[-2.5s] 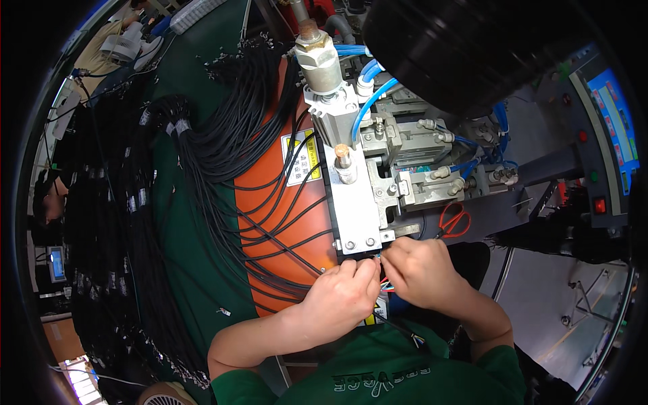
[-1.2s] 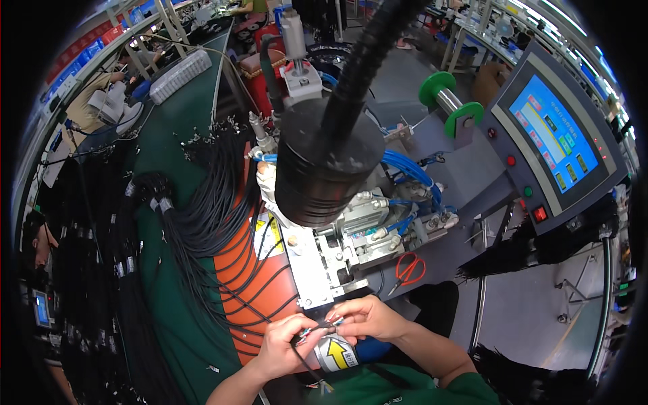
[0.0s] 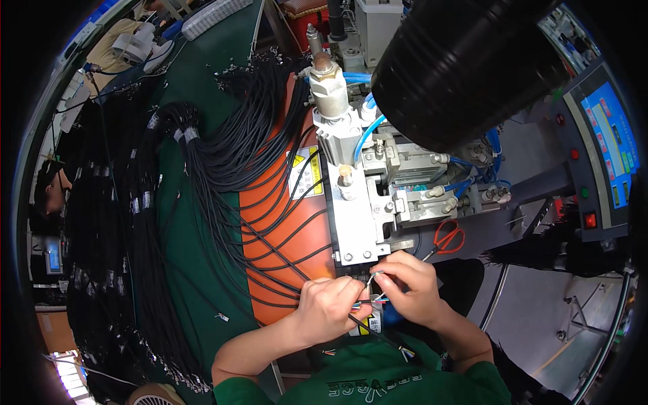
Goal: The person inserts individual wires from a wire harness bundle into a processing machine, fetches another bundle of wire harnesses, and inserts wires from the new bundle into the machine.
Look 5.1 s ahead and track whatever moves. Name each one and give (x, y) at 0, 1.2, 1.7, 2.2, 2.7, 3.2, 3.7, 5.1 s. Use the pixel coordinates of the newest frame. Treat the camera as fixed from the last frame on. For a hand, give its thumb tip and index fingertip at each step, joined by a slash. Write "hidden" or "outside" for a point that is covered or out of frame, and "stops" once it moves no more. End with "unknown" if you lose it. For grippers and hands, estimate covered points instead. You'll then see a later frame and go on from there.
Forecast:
black cable with colored wire ends: (362, 288) (363, 272) (361, 270) (312, 217) stops
black cable with colored wire ends: hidden hidden hidden (359, 287) (372, 282) (363, 281) (363, 272) (350, 270)
left hand: (365, 302)/(360, 294) (358, 299)/(374, 272) (352, 299)/(368, 272) (351, 303)/(358, 287) (359, 302)/(368, 283) (368, 294)/(365, 292) (358, 299)/(365, 279) (332, 293)/(345, 275)
right hand: (379, 278)/(376, 271) (383, 277)/(386, 271) (379, 270)/(383, 268) (367, 293)/(369, 275) (374, 285)/(373, 272) (385, 279)/(372, 272) (385, 278)/(387, 275) (380, 269)/(385, 267)

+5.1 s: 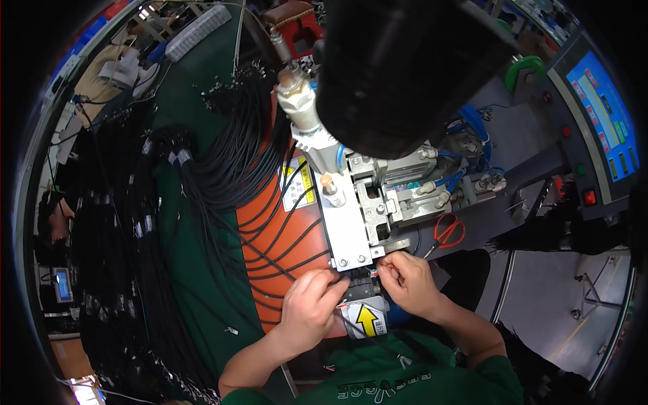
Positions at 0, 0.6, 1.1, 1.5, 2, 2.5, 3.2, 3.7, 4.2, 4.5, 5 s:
black cable with colored wire ends: (349, 274) (313, 258) stops
black cable with colored wire ends: hidden (352, 289) (354, 283) (358, 286) (358, 285) (360, 283) (358, 290) (357, 285) (359, 278) stops
left hand: (335, 298)/(345, 280) (351, 299)/(348, 288) (356, 291)/(357, 280) (358, 296)/(360, 284) (363, 295)/(361, 285) (360, 297)/(363, 281) (362, 302)/(361, 288) (364, 298)/(358, 293) (357, 302)/(365, 276) (356, 300)/(364, 275) (358, 304)/(373, 277)
right hand: (380, 270)/(385, 267) (371, 289)/(367, 278) (376, 295)/(361, 277) (373, 290)/(366, 276) (378, 282)/(369, 275) (380, 280)/(373, 273) (378, 286)/(373, 282) (371, 285)/(372, 282) (382, 282)/(384, 277) (382, 276)/(382, 272) (383, 277)/(382, 271)

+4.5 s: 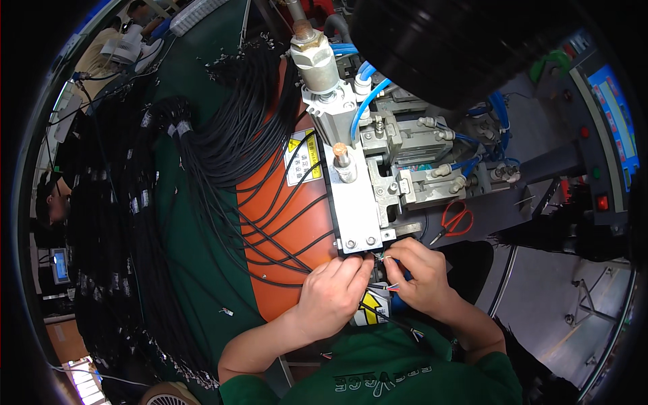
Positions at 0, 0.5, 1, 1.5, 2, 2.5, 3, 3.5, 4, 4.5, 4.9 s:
black cable with colored wire ends: (367, 258) (367, 256) (366, 256) (368, 258) (368, 258) (367, 254) (319, 239) stops
black cable with colored wire ends: hidden hidden hidden hidden hidden hidden hidden hidden (369, 288) (376, 268) (370, 273)
left hand: (360, 285)/(371, 259) (361, 289)/(380, 262) (362, 287)/(379, 261) (362, 288)/(379, 262) (363, 288)/(380, 260) (363, 288)/(380, 259) (328, 275)/(334, 252) (341, 299)/(338, 288) (354, 302)/(352, 291) (367, 279)/(374, 263) (371, 282)/(369, 281)
right hand: (388, 262)/(389, 257) (389, 262)/(389, 256) (389, 258)/(391, 248) (387, 256)/(390, 248) (389, 260)/(390, 253) (386, 256)/(391, 249) (400, 256)/(401, 251) (308, 358)/(306, 344) (384, 290)/(390, 281) (395, 266)/(386, 252) (381, 283)/(381, 256)

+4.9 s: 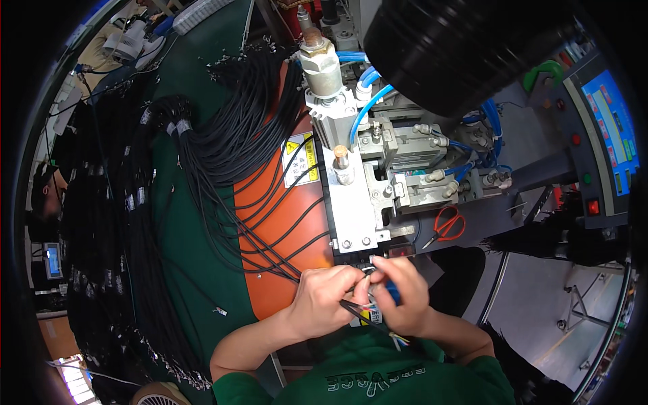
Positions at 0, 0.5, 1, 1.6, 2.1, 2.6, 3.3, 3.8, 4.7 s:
black cable with colored wire ends: (363, 274) (362, 275) (364, 276) (363, 278) (361, 263) (362, 260) (363, 256) (361, 257) (314, 239)
left hand: (365, 284)/(362, 282) (368, 289)/(361, 288) (361, 292)/(359, 292) (362, 292)/(356, 295) (352, 289)/(369, 261) (360, 286)/(371, 262) (359, 283)/(369, 261) (342, 288)/(358, 264) (361, 280)/(367, 267)
right hand: (375, 284)/(375, 258) (379, 271)/(372, 263) (383, 277)/(374, 275) (378, 286)/(374, 279) (382, 265)/(384, 260) (383, 261)/(384, 252) (383, 261)/(385, 254) (377, 258)/(380, 260) (386, 263)/(379, 258)

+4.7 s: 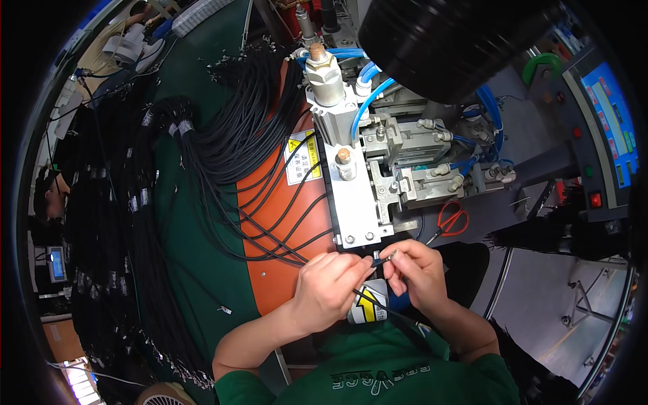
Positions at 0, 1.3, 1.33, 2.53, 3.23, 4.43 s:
black cable with colored wire ends: (373, 264) (366, 258) (366, 255) (366, 255) (367, 251) (319, 236)
black cable with colored wire ends: (397, 315) (401, 310) (401, 309) (404, 305) (400, 304) (353, 288)
left hand: (365, 277)/(371, 264) (362, 280)/(367, 265) (360, 281)/(367, 262) (354, 286)/(372, 258) (363, 279)/(374, 259) (315, 276)/(329, 256)

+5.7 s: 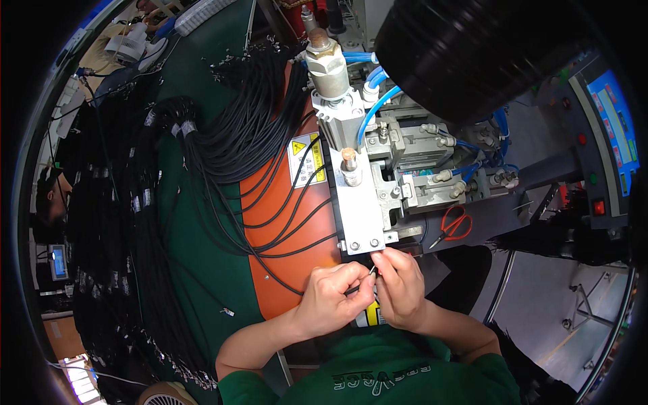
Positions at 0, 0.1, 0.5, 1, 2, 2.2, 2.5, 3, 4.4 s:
black cable with colored wire ends: (362, 280) (364, 281) (370, 277) (370, 262) (370, 260) (370, 261) (368, 257) hidden hidden
bundle of black wire harnesses: (249, 129) (249, 129) (249, 129) (249, 129) (249, 129) (249, 129) (249, 129) (249, 129) (267, 114)
left hand: (373, 282)/(370, 283) (371, 281)/(366, 282) (373, 285)/(368, 285) (360, 285)/(376, 262) (369, 287)/(380, 262) (369, 287)/(377, 265) (362, 284)/(376, 262) (306, 266)/(317, 245) (335, 70)/(315, 50)
right hand: (376, 276)/(375, 260) (383, 276)/(378, 257) (387, 271)/(377, 264) (390, 265)/(392, 261) (391, 267)/(391, 261) (388, 264)/(390, 259) (388, 256)/(391, 254) (371, 277)/(376, 266) (325, 320)/(326, 315)

